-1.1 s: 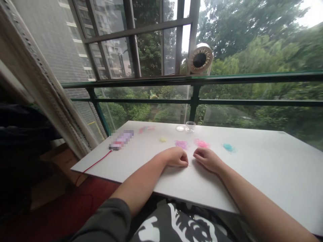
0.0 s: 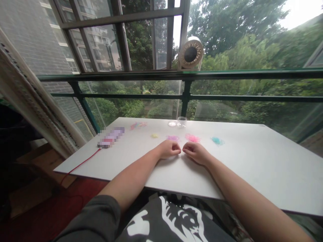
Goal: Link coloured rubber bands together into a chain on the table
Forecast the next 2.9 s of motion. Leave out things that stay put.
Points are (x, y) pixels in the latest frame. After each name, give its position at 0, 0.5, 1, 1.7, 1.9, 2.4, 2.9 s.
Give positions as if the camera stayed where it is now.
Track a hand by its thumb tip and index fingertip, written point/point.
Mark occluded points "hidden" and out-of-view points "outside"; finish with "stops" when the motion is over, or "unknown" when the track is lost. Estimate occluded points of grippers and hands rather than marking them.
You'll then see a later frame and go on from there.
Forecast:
thin purple rubber band: (182, 151) (182, 150) (181, 151) (181, 150) (181, 150) (181, 151) (169, 136)
left hand: (181, 153)/(180, 152) (180, 153)/(180, 153) (180, 153)/(180, 153) (181, 151)/(180, 151) (181, 150)/(180, 151) (180, 151)/(180, 151) (167, 137)/(168, 136)

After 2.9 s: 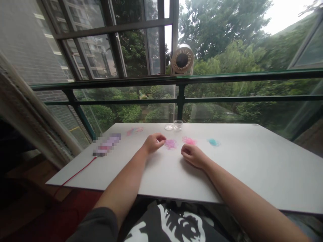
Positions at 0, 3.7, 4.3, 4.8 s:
small bunch of mixed-colour rubber bands: hidden (134, 125) (169, 147) (177, 155)
left hand: (164, 142)/(165, 141) (137, 126)/(136, 126) (171, 149)/(170, 148) (175, 156)/(176, 152)

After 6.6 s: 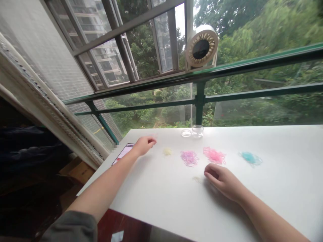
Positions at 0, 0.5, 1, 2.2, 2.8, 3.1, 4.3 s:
left hand: (155, 143)/(156, 144) (194, 178)/(196, 179) (191, 177)/(192, 171) (191, 176)/(194, 174) (192, 176)/(195, 174) (199, 181)/(200, 177) (195, 175)/(193, 178)
right hand: (207, 174)/(207, 178) (204, 180)/(200, 180) (208, 178)/(202, 177) (205, 181)/(200, 179) (205, 181)/(202, 180) (205, 180)/(203, 180) (203, 178)/(198, 173)

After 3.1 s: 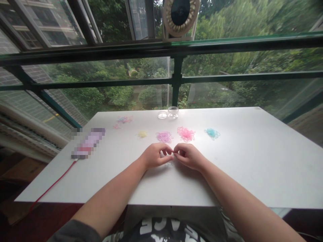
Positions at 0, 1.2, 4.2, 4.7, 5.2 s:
right hand: (177, 156)/(176, 156) (175, 155)/(171, 151) unknown

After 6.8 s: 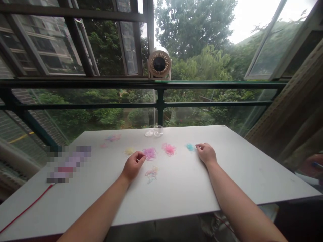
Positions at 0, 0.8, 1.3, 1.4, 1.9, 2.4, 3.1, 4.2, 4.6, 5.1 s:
left hand: (145, 157)/(145, 158) (147, 176)/(149, 172) (148, 174)/(150, 173) (146, 170)/(148, 167) (116, 159)/(116, 157) (158, 166)/(159, 163) (155, 164)/(156, 162) (157, 165)/(157, 164) (156, 166)/(157, 166) (125, 151)/(125, 151)
right hand: (199, 147)/(196, 147) (162, 172)/(156, 163) (161, 170)/(159, 172) (161, 170)/(160, 172) (161, 168)/(160, 171) (160, 165)/(161, 167) (162, 162)/(160, 163) (161, 164)/(161, 167) stops

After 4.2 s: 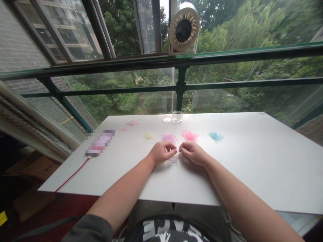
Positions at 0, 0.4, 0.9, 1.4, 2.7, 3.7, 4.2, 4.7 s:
left hand: (176, 151)/(176, 150) (175, 151)/(176, 151) (144, 135)/(144, 135) (145, 138)/(146, 136) (161, 143)/(162, 142) (175, 154)/(176, 155) (172, 151)/(172, 151) (173, 151)/(173, 152)

